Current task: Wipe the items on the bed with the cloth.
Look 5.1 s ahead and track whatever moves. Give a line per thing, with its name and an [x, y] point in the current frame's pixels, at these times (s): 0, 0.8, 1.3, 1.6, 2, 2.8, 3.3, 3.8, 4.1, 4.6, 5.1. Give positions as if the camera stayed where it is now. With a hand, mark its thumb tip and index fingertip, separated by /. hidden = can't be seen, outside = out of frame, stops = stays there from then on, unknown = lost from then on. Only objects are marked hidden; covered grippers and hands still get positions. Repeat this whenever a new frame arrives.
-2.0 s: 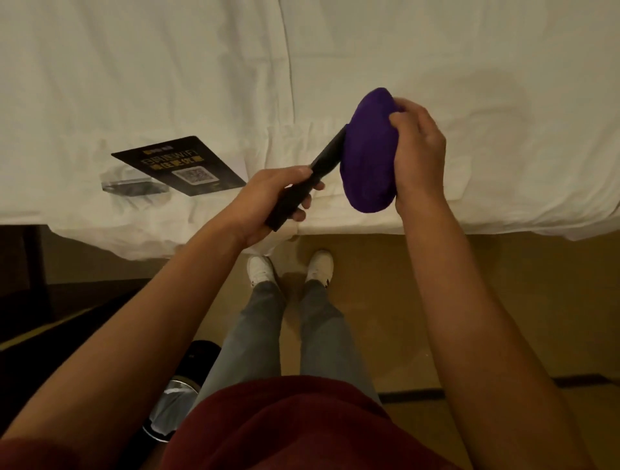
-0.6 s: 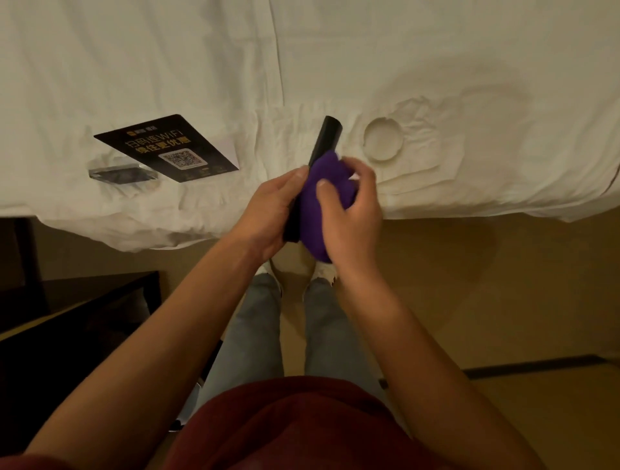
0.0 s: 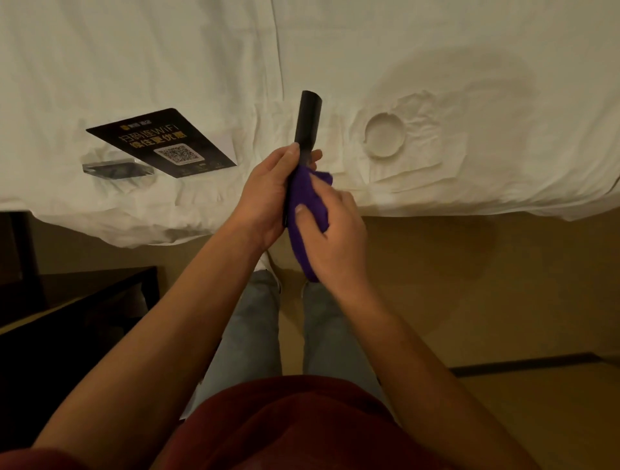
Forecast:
purple cloth: [306, 223] [341, 171] [339, 209] [340, 120] [314, 170] [348, 237] [367, 221] [373, 225] [377, 225] [393, 225] [409, 242]
black remote control: [303, 155] [308, 175] [291, 167] [317, 190] [306, 204] [280, 171] [298, 117] [306, 142] [305, 150] [295, 155] [295, 155]
left hand: [295, 150]/[312, 152] [311, 158]/[308, 135] [287, 154]/[290, 150] [315, 170]/[312, 168] [283, 153]/[308, 158] [259, 131]/[280, 142] [309, 132]/[302, 89] [319, 150]/[331, 118] [316, 158]/[325, 128] [338, 138]/[336, 108] [387, 161]/[396, 112]
right hand: [301, 205]/[313, 176] [342, 143]/[353, 120] [330, 186]/[334, 163] [335, 98]/[343, 68] [305, 155]/[311, 128] [335, 220]/[334, 199] [359, 199]/[356, 185] [365, 202]/[364, 187] [370, 206]/[367, 192] [387, 202]/[384, 189] [404, 220]/[402, 207]

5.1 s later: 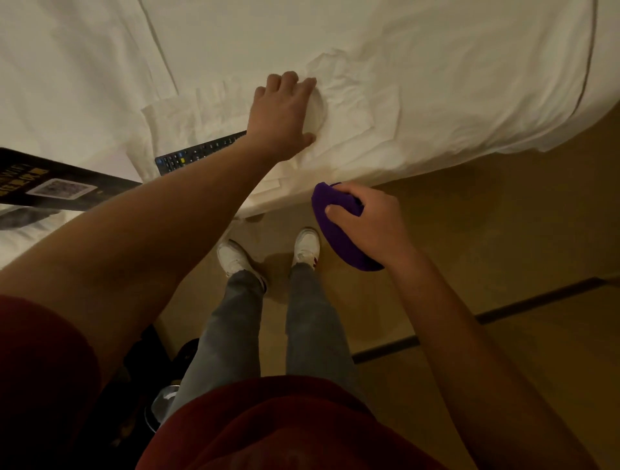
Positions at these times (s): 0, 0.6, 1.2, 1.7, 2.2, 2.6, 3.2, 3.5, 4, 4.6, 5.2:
purple cloth: [342, 227] [349, 217] [294, 200] [282, 180] [279, 208] [282, 218] [270, 234] [289, 190] [290, 191] [299, 199] [278, 229]
white round ashtray: [304, 110] [293, 104] [252, 180] [236, 202] [208, 199] [218, 173] [231, 158] [239, 162] [254, 168] [244, 186] [230, 174]
left hand: [310, 138]/[307, 79] [307, 133]/[295, 75] [273, 205]/[246, 141] [226, 200]/[235, 156] [168, 164]/[209, 171] [164, 145]/[223, 138] [182, 104]/[225, 121] [240, 135]/[281, 169] [239, 139]/[244, 130] [227, 147]/[244, 150] [209, 142]/[236, 140]
right hand: [330, 205]/[328, 189] [338, 193]/[337, 177] [279, 188]/[278, 157] [265, 135]/[249, 126] [265, 165]/[248, 158] [268, 168]/[254, 170] [251, 203]/[253, 191] [267, 159]/[281, 134] [273, 141]/[263, 138] [291, 154]/[284, 151] [259, 197]/[251, 189]

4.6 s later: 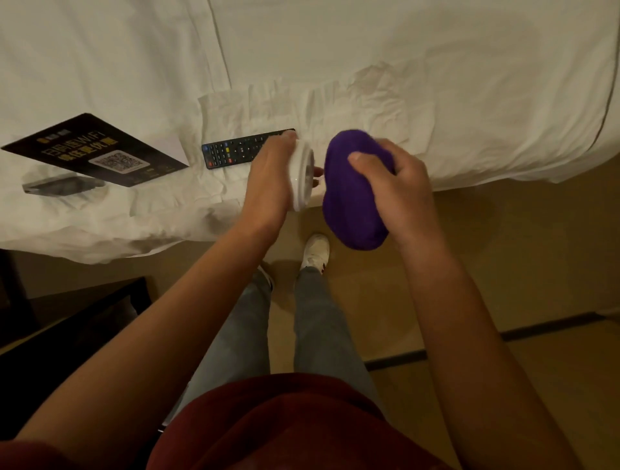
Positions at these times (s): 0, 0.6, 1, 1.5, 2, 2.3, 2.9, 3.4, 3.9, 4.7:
purple cloth: [355, 190] [330, 216] [333, 224] [367, 207] [350, 162] [343, 201] [346, 201] [341, 232] [360, 231] [370, 193]
white round ashtray: [301, 174] [286, 163] [300, 167] [329, 174] [322, 166] [322, 179] [326, 185] [322, 184] [324, 176] [343, 137]
left hand: [294, 136]/[306, 142] [273, 132]/[297, 132] [281, 125]/[297, 138] [315, 148]/[333, 142] [307, 131]/[352, 141] [309, 144]/[328, 158] [317, 144]/[347, 180] [327, 146]/[344, 180] [300, 123]/[305, 176] [320, 129]/[322, 123]
right hand: [354, 148]/[347, 145] [318, 184]/[309, 178] [306, 204]/[324, 167] [350, 170]/[349, 156] [342, 130]/[357, 112] [335, 167]/[328, 170] [337, 164]/[332, 163] [315, 203]/[310, 204] [336, 180]/[338, 204] [357, 148]/[364, 171]

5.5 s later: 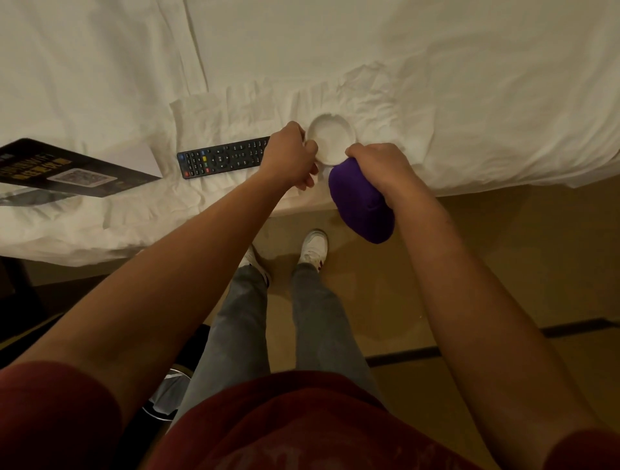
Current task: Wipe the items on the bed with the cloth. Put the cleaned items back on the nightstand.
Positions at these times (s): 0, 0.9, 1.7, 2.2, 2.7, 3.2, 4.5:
purple cloth: [361, 200] [342, 190] [155, 213] [29, 292] outside outside outside
left hand: [307, 142]/[307, 141] [297, 154]/[305, 156] [35, 242]/[40, 218] outside outside outside outside
right hand: [350, 147]/[350, 166] [323, 136]/[317, 151] [36, 213]/[63, 208] outside outside outside outside

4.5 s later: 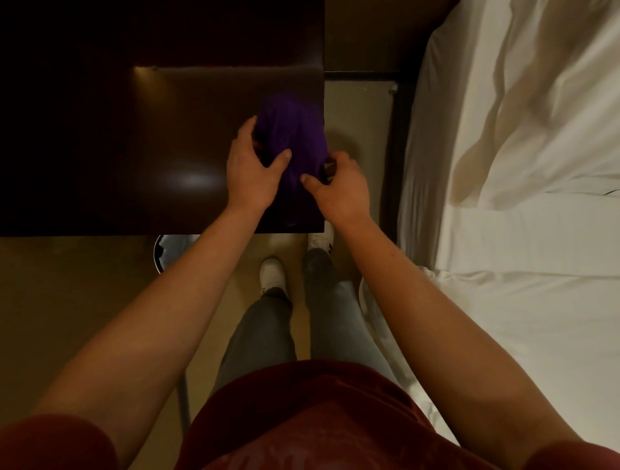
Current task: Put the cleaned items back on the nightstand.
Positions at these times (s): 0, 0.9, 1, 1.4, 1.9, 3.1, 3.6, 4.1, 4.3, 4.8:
purple cloth: [294, 155] [296, 160] [300, 180] stops
black WiFi QR code sign: outside outside outside outside outside outside outside outside outside [468, 449]
small acrylic card stand: [477, 375] [477, 375] [477, 375] [477, 375] [477, 375] [477, 375] [471, 381] [480, 399] [475, 407] [416, 372]
left hand: [290, 152]/[258, 119] [274, 172]/[250, 141] [269, 178]/[249, 145] [253, 212]/[244, 176] [325, 282]/[330, 255] [476, 411]/[512, 414] [479, 403]/[488, 393] [495, 426]/[503, 416] [491, 437]/[500, 423] [426, 403]/[445, 390]
right hand: [301, 174]/[326, 155] [314, 191]/[339, 180] [319, 195]/[342, 183] [320, 231]/[346, 215] [380, 325]/[404, 304] outside outside outside outside outside/[468, 452]

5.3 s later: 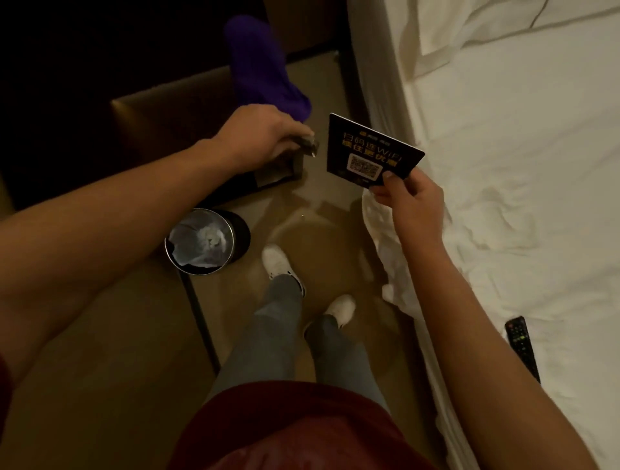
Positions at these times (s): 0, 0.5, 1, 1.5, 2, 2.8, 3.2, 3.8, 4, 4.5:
black WiFi QR code sign: [370, 155] [243, 49] outside outside outside outside outside outside outside outside
small acrylic card stand: [302, 143] [156, 57] outside outside outside outside outside outside stops
left hand: [300, 145]/[316, 130] [140, 53]/[154, 29] outside outside outside outside outside outside outside outside
right hand: [392, 175]/[385, 165] [249, 59]/[241, 47] outside outside outside outside outside outside outside outside

